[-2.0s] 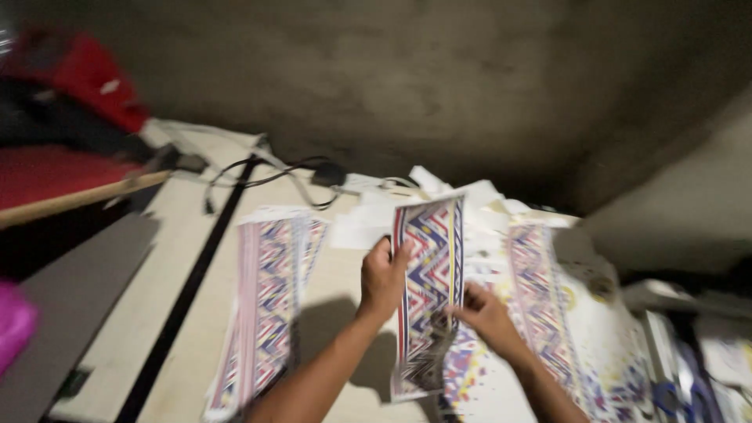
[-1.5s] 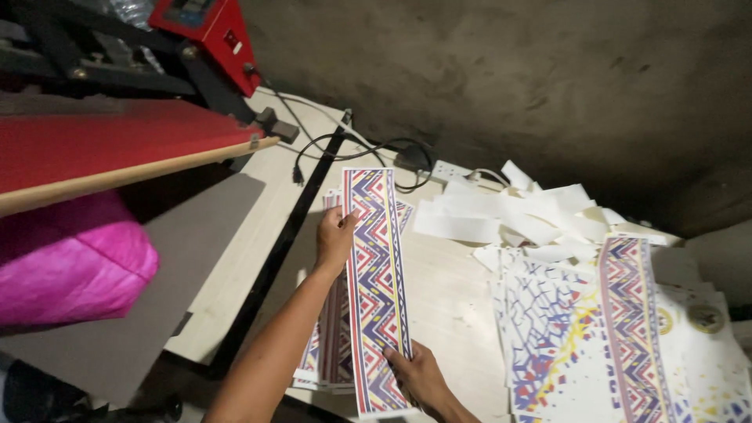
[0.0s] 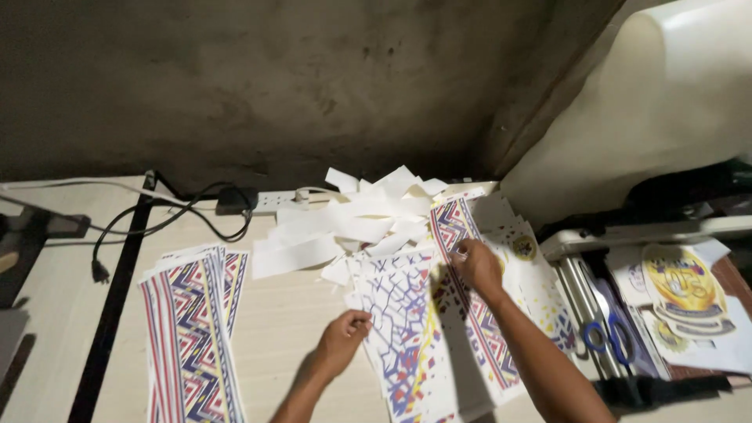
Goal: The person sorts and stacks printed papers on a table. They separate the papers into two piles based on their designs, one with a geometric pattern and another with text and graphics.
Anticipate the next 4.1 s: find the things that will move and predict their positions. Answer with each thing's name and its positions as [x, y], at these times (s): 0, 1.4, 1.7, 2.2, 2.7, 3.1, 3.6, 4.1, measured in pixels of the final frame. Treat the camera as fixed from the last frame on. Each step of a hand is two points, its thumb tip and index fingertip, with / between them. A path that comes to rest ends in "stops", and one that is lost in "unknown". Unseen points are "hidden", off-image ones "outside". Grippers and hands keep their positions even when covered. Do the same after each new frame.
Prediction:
geometric patterned paper strip: [475, 296] [326, 325] [230, 363] [208, 357] hidden hidden hidden hidden
stack of geometric patterned strips: [192, 341] [192, 341] [192, 341] [209, 356] [210, 359] [215, 357] [215, 358] [215, 350]
left hand: [368, 325]/[368, 319] [282, 265]/[287, 289] [176, 299]/[188, 303] [199, 409]/[181, 398] [209, 412]/[196, 400] [209, 412]/[216, 412] [209, 415]/[205, 407] [213, 395]/[203, 390]
right hand: [452, 256]/[457, 252] [361, 346]/[361, 343] [259, 379]/[266, 388] [251, 394]/[260, 390] [239, 417]/[252, 417] [250, 408]/[262, 397] [249, 411]/[258, 402] [250, 405]/[263, 392]

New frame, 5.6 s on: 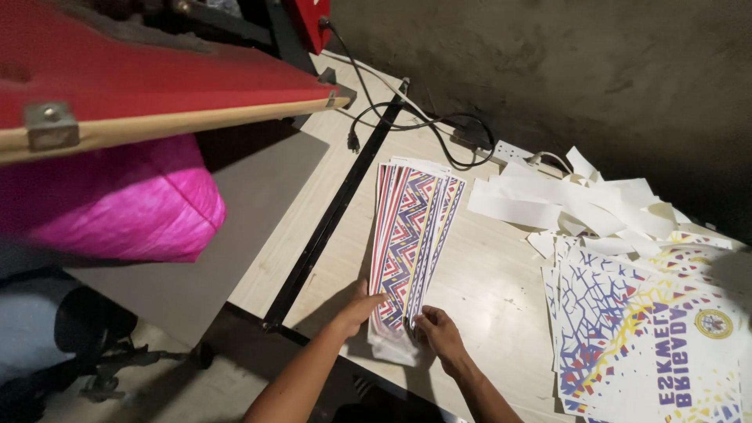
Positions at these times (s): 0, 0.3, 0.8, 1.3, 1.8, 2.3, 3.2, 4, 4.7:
stack of geometric patterned strips: [407, 253] [406, 267] [401, 278] [421, 284] [457, 261] [458, 278] [434, 282] [423, 289] [395, 249]
left hand: [389, 295]/[371, 283] [382, 308]/[381, 287] [343, 300]/[357, 274] [378, 259]/[396, 260] [393, 235]/[402, 242] [395, 205]/[401, 189] [400, 280]/[415, 289] [390, 336]/[390, 334] [352, 312]/[355, 291]
right hand: [419, 314]/[422, 312] [432, 287]/[423, 293] [509, 256]/[491, 255] [503, 286]/[543, 232] [509, 270]/[522, 288] [493, 282]/[488, 278] [453, 310]/[443, 312] [441, 339]/[431, 340] [417, 248]/[420, 235]

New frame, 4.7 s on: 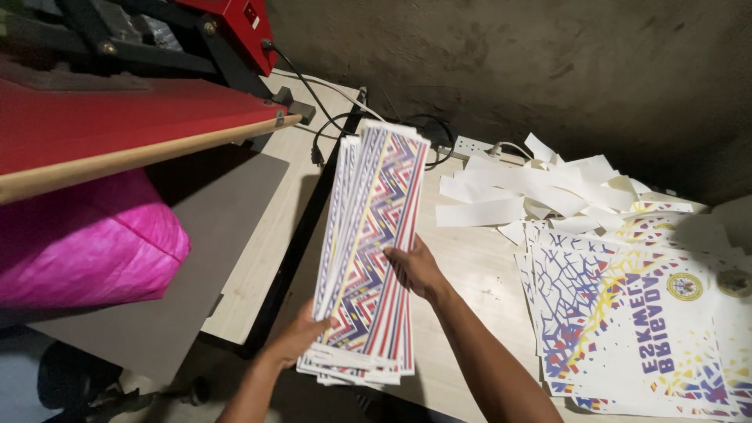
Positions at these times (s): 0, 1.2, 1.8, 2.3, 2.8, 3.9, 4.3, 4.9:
stack of geometric patterned strips: [370, 253] [343, 255] stops
Brigada Eskwela printed sheet: [629, 315] [629, 315] [652, 340] [647, 331] [681, 326] [444, 317] [440, 300] [437, 292]
white paper offcut: [479, 213] [479, 213] [479, 213] [479, 213] [479, 213] [463, 230] [465, 205] [592, 191]
left hand: [336, 322]/[337, 301] [471, 339]/[468, 317] [563, 397]/[570, 383] [570, 391]/[573, 376] [569, 298]/[583, 287] [389, 309]/[388, 319] [394, 286]/[388, 300] [389, 274]/[382, 289]
right hand: [388, 248]/[390, 235] [533, 349]/[535, 368] [676, 314]/[698, 306] [679, 312]/[679, 309] [732, 312]/[722, 289] [499, 218]/[503, 215] [496, 232]/[492, 215] [617, 198]/[618, 185]

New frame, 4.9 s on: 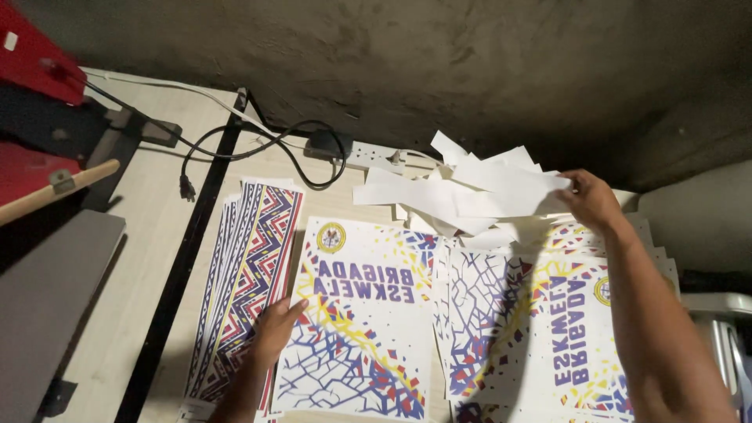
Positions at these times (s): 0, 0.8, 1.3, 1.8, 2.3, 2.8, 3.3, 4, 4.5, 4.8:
Brigada Eskwela printed sheet: [550, 329] [550, 329] [539, 330] [543, 334] [408, 361] [366, 330] [362, 319] [366, 336] stops
Brigada Eskwela printed sheet: hidden hidden hidden hidden [570, 361] [570, 361] [570, 361] [574, 367] [575, 372] [605, 388]
left hand: [305, 302]/[301, 318] [357, 386]/[352, 339] [371, 402]/[365, 365] [377, 400]/[375, 374] [301, 321]/[355, 319] [309, 355]/[307, 346] [300, 369]/[287, 345] outside/[428, 408] [436, 421]/[438, 400] [455, 388]/[449, 383]
right hand: [553, 192]/[554, 175] [407, 395]/[404, 364] [468, 405]/[465, 378] [488, 401]/[489, 397] outside outside [437, 404]/[421, 385] [476, 405]/[481, 382] [482, 401]/[481, 385] [528, 421]/[533, 411]

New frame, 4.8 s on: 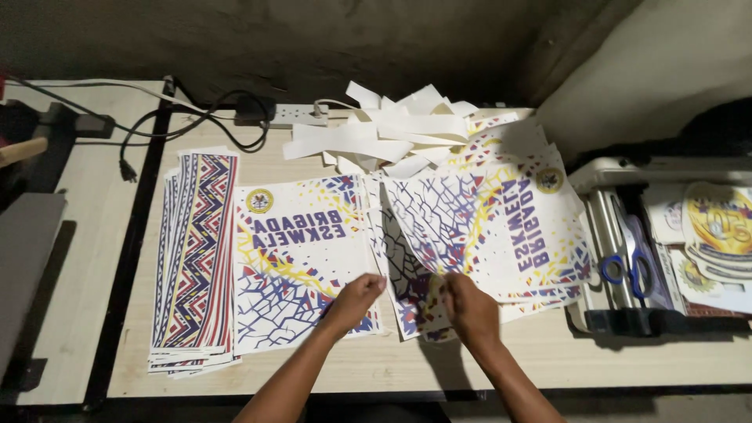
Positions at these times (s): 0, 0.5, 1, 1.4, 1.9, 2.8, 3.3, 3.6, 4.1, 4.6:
Brigada Eskwela printed sheet: [488, 235] [471, 238] [471, 239] [473, 242] [482, 236] [336, 312] [283, 265] [288, 242] [303, 250] [286, 249]
left hand: [385, 283]/[385, 285] [386, 265]/[379, 253] [410, 318]/[415, 301] [410, 326]/[412, 308] [408, 269]/[407, 273] [246, 261]/[270, 252] [204, 265]/[227, 241] [166, 261]/[226, 254] [245, 301]/[246, 292] [277, 297]/[270, 283]
right hand: [446, 289]/[448, 280] [438, 315]/[442, 304] [432, 311]/[435, 291] [440, 311]/[437, 294] [454, 299]/[458, 283] [306, 398]/[285, 384] [272, 404]/[254, 393] [348, 336]/[334, 326] [356, 307]/[357, 305] [409, 289]/[412, 276]

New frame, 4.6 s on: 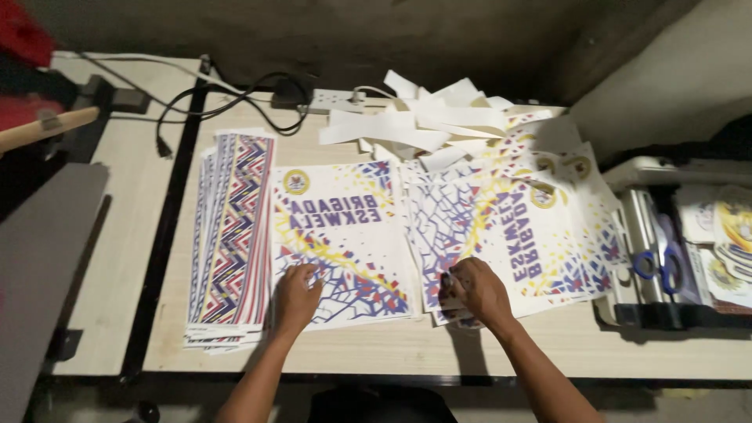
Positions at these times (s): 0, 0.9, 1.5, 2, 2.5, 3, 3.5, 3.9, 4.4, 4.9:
Brigada Eskwela printed sheet: [499, 241] [524, 238] [434, 243] [368, 256] [333, 232] [325, 218] [323, 220] [324, 219] [330, 222] [324, 226]
left hand: [320, 281]/[313, 267] [440, 190]/[436, 192] [324, 232]/[330, 228] [308, 281]/[306, 272] [259, 189]/[267, 191] [258, 176]/[271, 177] [277, 180]/[279, 180] [280, 170]/[288, 183] [270, 177]/[276, 175] [268, 177]/[273, 173]
right hand: [452, 282]/[455, 269] [485, 280]/[497, 253] [479, 247]/[507, 238] [421, 228]/[417, 230] [403, 212]/[403, 219] [396, 220]/[397, 227] [388, 220]/[389, 228] [389, 223]/[387, 229] [394, 224]/[394, 232] [389, 224]/[387, 232]

